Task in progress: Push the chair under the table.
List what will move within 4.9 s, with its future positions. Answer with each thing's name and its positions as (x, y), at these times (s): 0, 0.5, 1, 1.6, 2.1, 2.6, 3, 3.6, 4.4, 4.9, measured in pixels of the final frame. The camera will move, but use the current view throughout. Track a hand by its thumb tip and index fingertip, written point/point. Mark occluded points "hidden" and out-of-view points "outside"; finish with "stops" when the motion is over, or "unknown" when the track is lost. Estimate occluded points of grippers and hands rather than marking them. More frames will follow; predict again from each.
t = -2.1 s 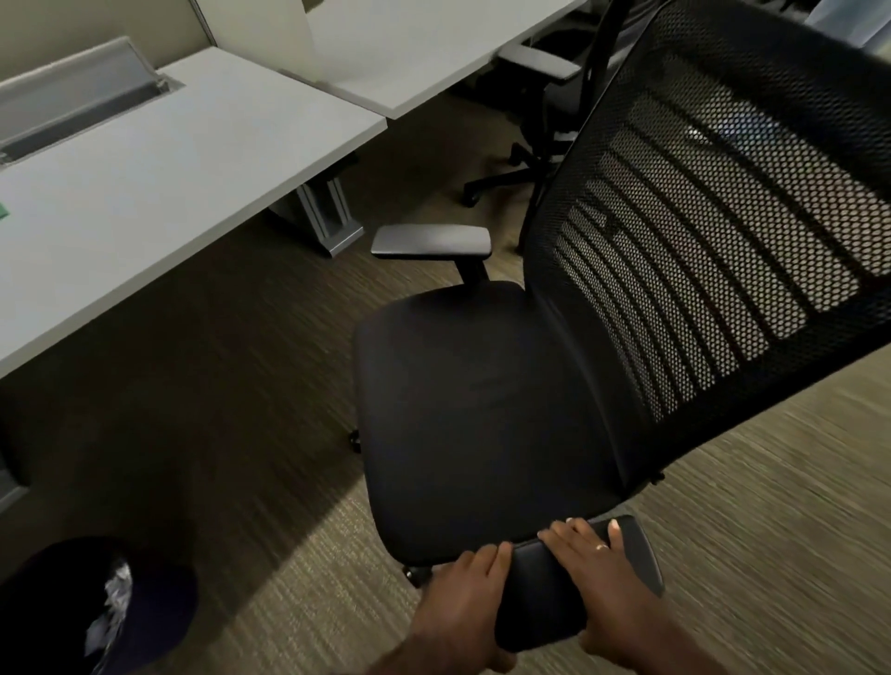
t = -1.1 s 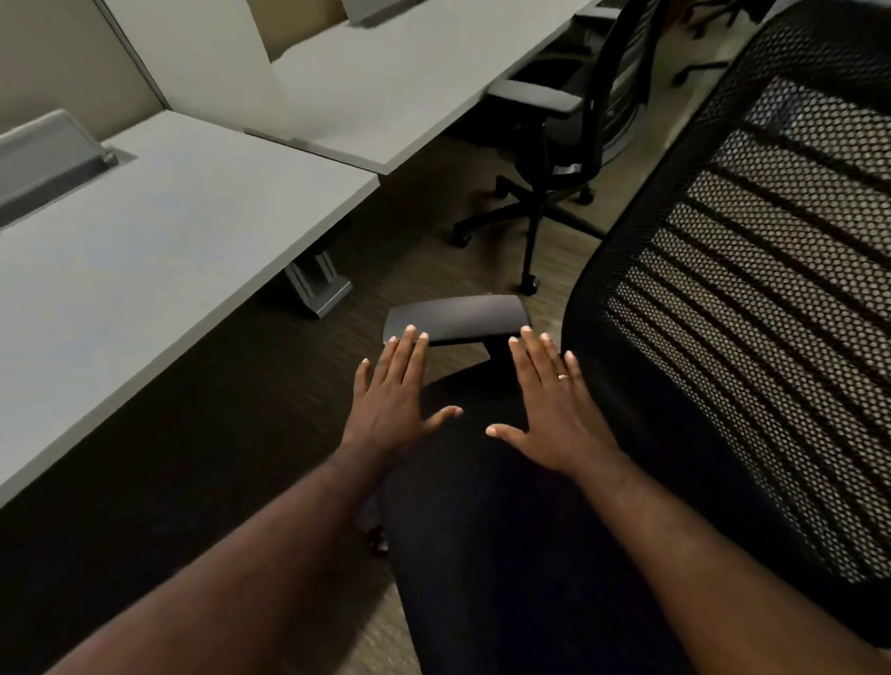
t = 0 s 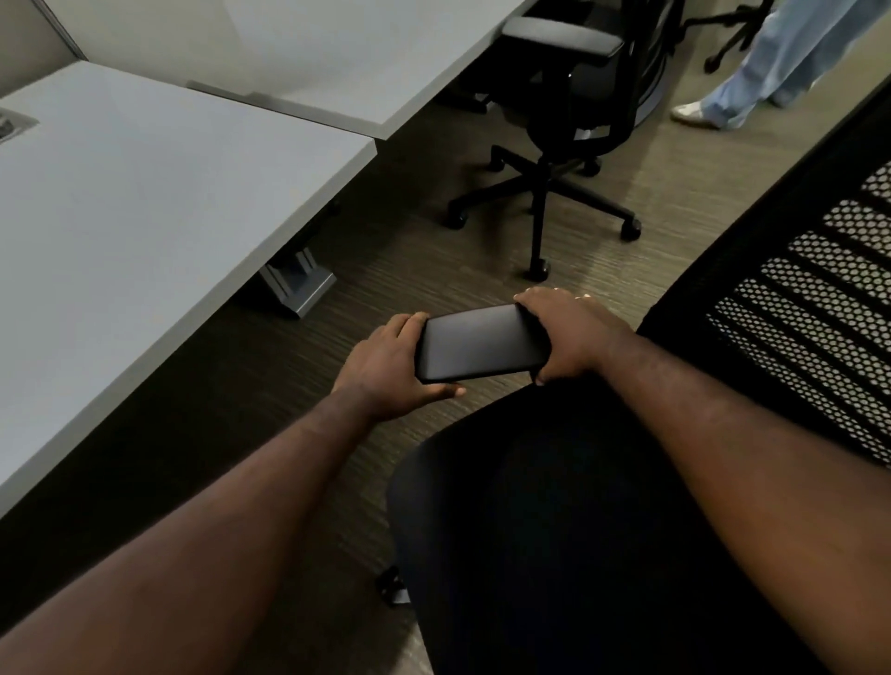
black mesh-back office chair: (682, 487) (681, 484) (675, 479) (668, 483) (724, 484) (724, 484) (724, 484) (716, 441) (701, 432) (712, 461)
left hand: (465, 389)/(425, 308) (469, 393)/(425, 324) (470, 399)/(408, 332) (469, 395)/(409, 328) (484, 446)/(391, 337) outside/(568, 564) unknown
right hand: (536, 378)/(517, 295) (562, 378)/(516, 310) (553, 367)/(501, 312) (553, 359)/(503, 304) (537, 425)/(514, 265) outside unknown

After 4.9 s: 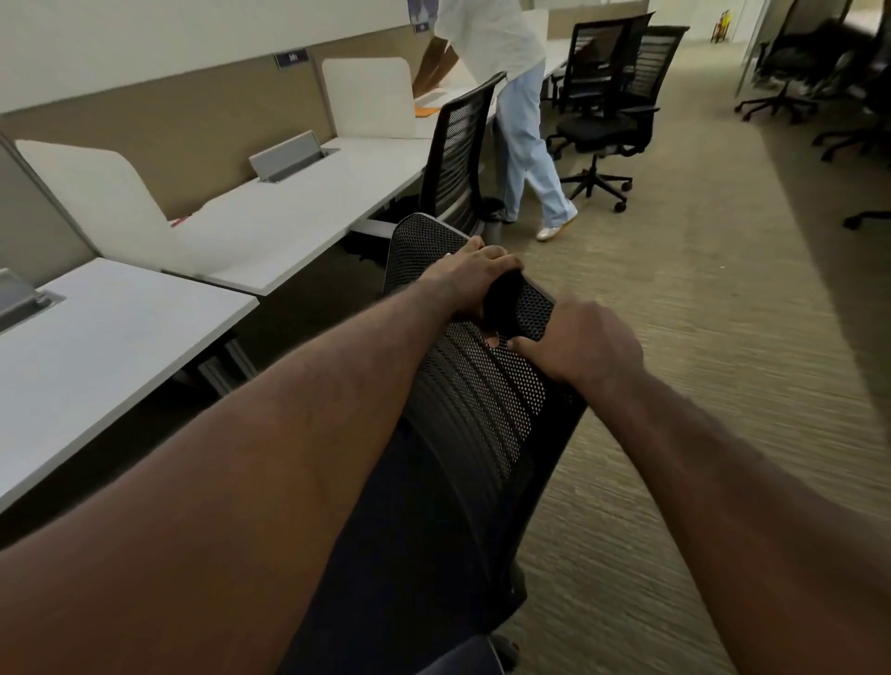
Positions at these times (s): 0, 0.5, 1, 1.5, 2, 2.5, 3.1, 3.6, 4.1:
black mesh-back office chair: (452, 466) (440, 501) (406, 588) (386, 647) (356, 579) (347, 625) outside outside (201, 672)
left hand: (490, 334)/(518, 263) (484, 376)/(510, 308) (417, 489)/(461, 402) (320, 618)/(318, 466) (519, 649)/(337, 563) outside/(338, 643) outside outside outside
right hand: (511, 338)/(553, 322) (488, 398)/(545, 385) (428, 543)/(511, 517) (364, 672)/(483, 610) (421, 437)/(301, 398) (375, 528)/(314, 474) outside/(324, 597) outside/(233, 622) outside/(156, 550)

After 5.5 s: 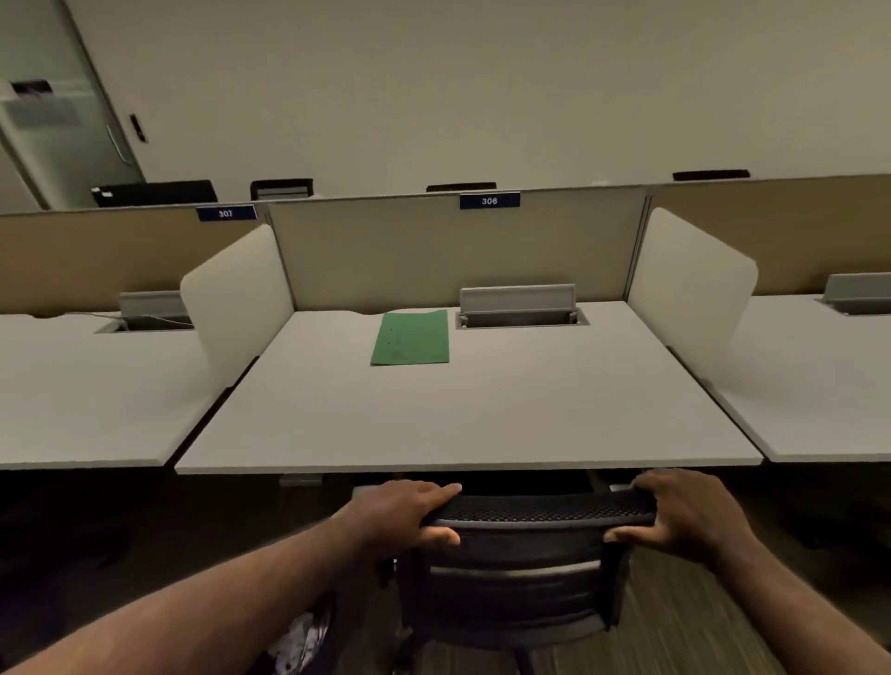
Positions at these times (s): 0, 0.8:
black mesh-back office chair: (512, 564) (512, 502)
left hand: (459, 538)/(460, 478) (447, 457)/(448, 422)
right hand: (608, 538)/(639, 501) (578, 463)/(616, 447)

